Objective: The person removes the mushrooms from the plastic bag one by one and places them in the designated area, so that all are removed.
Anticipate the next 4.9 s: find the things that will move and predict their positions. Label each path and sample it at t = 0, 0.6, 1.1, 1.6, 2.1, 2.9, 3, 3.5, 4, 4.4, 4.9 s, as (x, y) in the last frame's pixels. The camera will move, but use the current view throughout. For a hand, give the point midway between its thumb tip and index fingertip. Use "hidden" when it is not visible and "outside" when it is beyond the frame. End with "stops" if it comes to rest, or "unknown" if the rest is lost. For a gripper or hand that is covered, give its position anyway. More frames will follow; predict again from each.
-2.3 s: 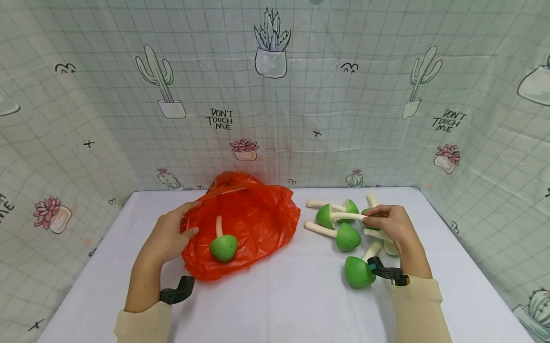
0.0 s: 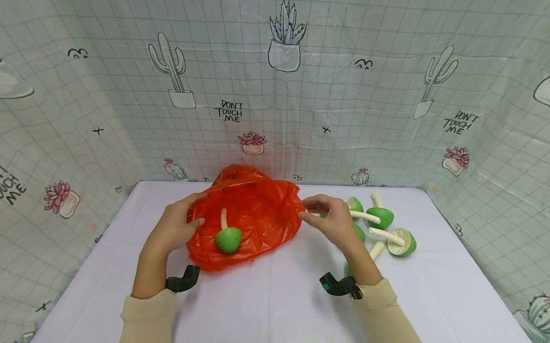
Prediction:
green-capped toy mushroom: (227, 235) (227, 235) (227, 235) (227, 235) (227, 235) (228, 235) (228, 235) (225, 230) (224, 229) (225, 226) (229, 218)
right hand: (303, 208) (263, 217) (242, 230) (236, 236) (233, 237) (234, 237) (234, 237) (234, 232) (234, 230) (235, 229) (242, 222)

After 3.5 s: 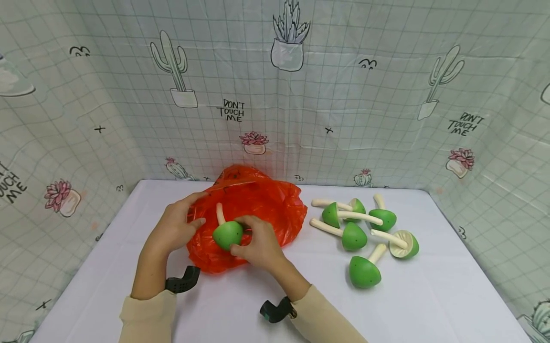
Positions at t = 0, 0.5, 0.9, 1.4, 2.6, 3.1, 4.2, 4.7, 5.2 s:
green-capped toy mushroom: (226, 231) (225, 229) (226, 227) (230, 219) (291, 198) (321, 202) (376, 226) (389, 245) (393, 254)
right hand: (235, 232) (235, 231) (236, 230) (243, 223) (303, 203) (333, 209) (385, 233) (399, 252) (403, 260)

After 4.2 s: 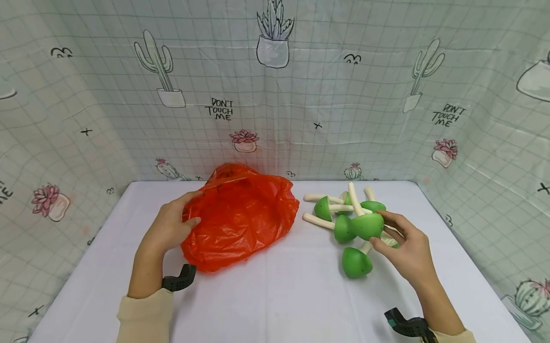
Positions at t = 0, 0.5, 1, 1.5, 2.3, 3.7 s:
green-capped toy mushroom: (364, 218) (377, 236) (381, 244) (380, 247) (380, 250) (380, 252)
right hand: (374, 224) (388, 242) (392, 250) (390, 253) (387, 254) (386, 229)

